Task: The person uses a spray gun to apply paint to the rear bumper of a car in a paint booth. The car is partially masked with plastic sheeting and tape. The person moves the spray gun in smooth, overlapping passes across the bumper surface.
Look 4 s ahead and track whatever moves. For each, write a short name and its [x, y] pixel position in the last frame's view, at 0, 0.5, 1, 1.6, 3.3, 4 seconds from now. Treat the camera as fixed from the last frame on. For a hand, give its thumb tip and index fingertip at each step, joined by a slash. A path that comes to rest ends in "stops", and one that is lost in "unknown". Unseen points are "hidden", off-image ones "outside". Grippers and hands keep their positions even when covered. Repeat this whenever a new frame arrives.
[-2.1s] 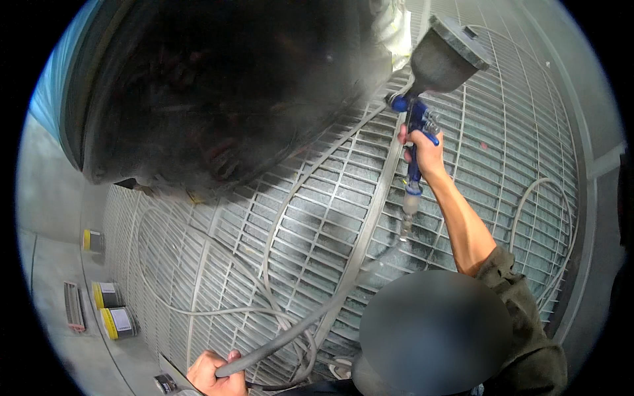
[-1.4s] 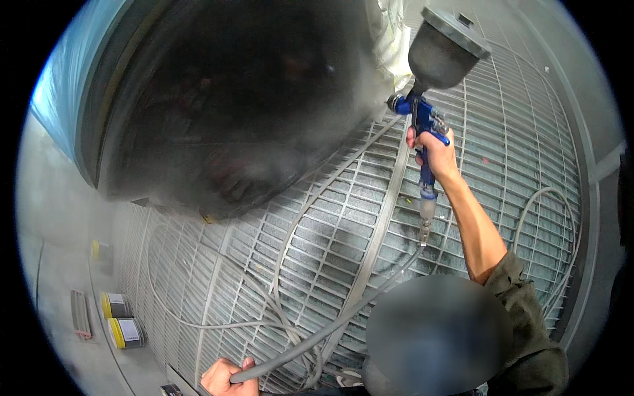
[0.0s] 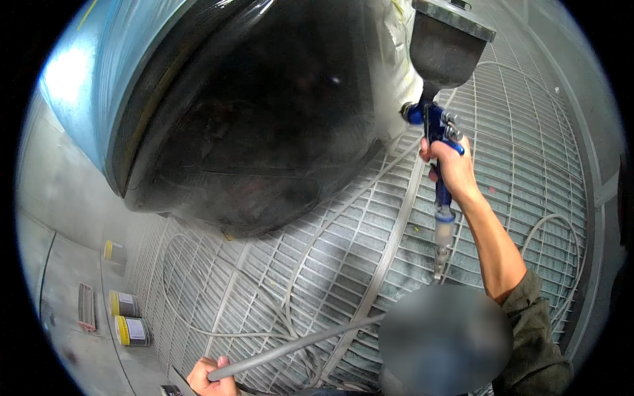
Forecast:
blue spray gun with grey paint cup: [434, 119] [264, 189] [423, 97] [412, 56] outside outside
grey air hose: [295, 346] [249, 378] [292, 358] [315, 357] [405, 293] [438, 277]
left hand: [218, 358]/[213, 377] [167, 358]/[169, 377] [194, 357]/[194, 378] [188, 357]/[194, 383] [196, 388]/outside [186, 391]/outside
right hand: [427, 152]/[422, 151] [272, 245]/[268, 240] [425, 146]/[411, 141] [423, 100]/[414, 101] outside outside

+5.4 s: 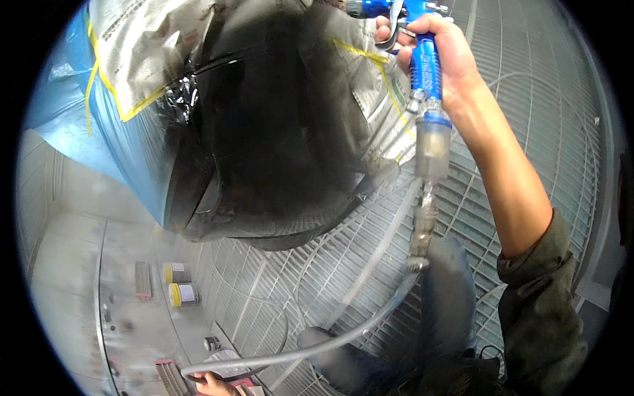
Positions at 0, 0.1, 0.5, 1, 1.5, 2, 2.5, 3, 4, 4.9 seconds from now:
blue spray gun with grey paint cup: [414, 12] [404, 38] [386, 190] [396, 217] [394, 266] [367, 287] [360, 295] [357, 291] [292, 318] [254, 279]
grey air hose: [312, 350] [313, 370] [308, 376] [287, 338] [297, 337] [313, 342] [312, 358] [290, 356] [227, 334] [239, 279]
left hand: [200, 367]/[207, 375] [196, 373]/[203, 379] [207, 375]/[212, 381] [214, 366]/[221, 373] [248, 351]/[248, 348] [248, 360]/[252, 364] [267, 366]/[268, 369] [252, 355]/[253, 357] [181, 328]/[183, 331] [193, 291]/[194, 291]
right hand: [408, 27]/[394, 30] [399, 66]/[379, 64] [384, 217]/[379, 215] [388, 234]/[384, 225] [380, 283]/[386, 265] [354, 304]/[358, 294] [350, 311]/[354, 296] [348, 302]/[354, 290] [279, 319]/[292, 309] [246, 277]/[249, 271]

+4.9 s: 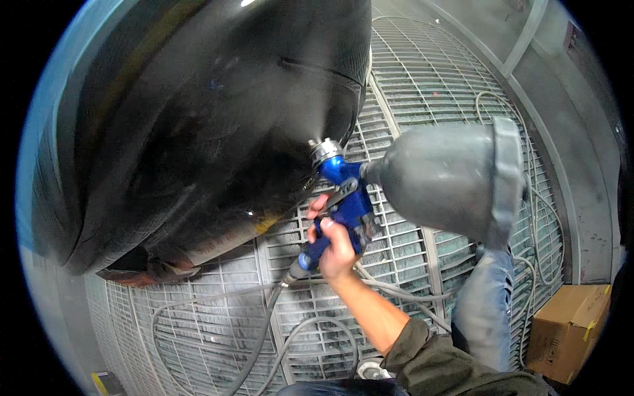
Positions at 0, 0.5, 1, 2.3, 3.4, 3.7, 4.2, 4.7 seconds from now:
blue spray gun with grey paint cup: [353, 190] [409, 150] [431, 259] [519, 206] [578, 60] hidden hidden hidden
grey air hose: [256, 351] [262, 336] [366, 367] [375, 365] hidden hidden hidden hidden
left hand: outside outside outside [309, 375]/[313, 392] unknown
right hand: [326, 222]/[322, 201] [391, 166]/[391, 158] [413, 291]/[395, 246] [509, 247]/[498, 231] [597, 91]/[574, 71] unknown

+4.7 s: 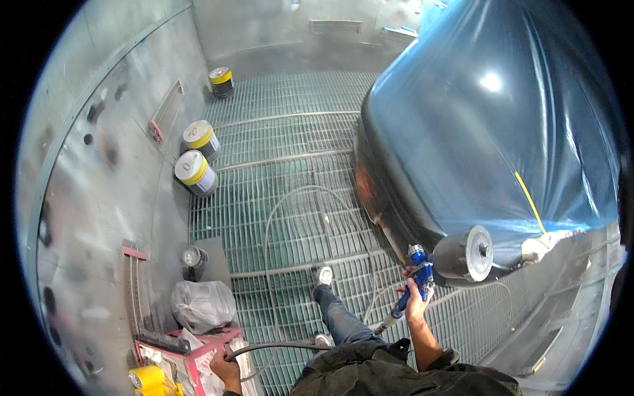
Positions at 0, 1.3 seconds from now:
blue spray gun with grey paint cup: [423, 270] [323, 93]
grey air hose: [297, 346] [226, 153]
left hand: [226, 347]/[226, 359] [182, 148]/[177, 158]
right hand: [410, 279]/[414, 267] [312, 98]/[319, 96]

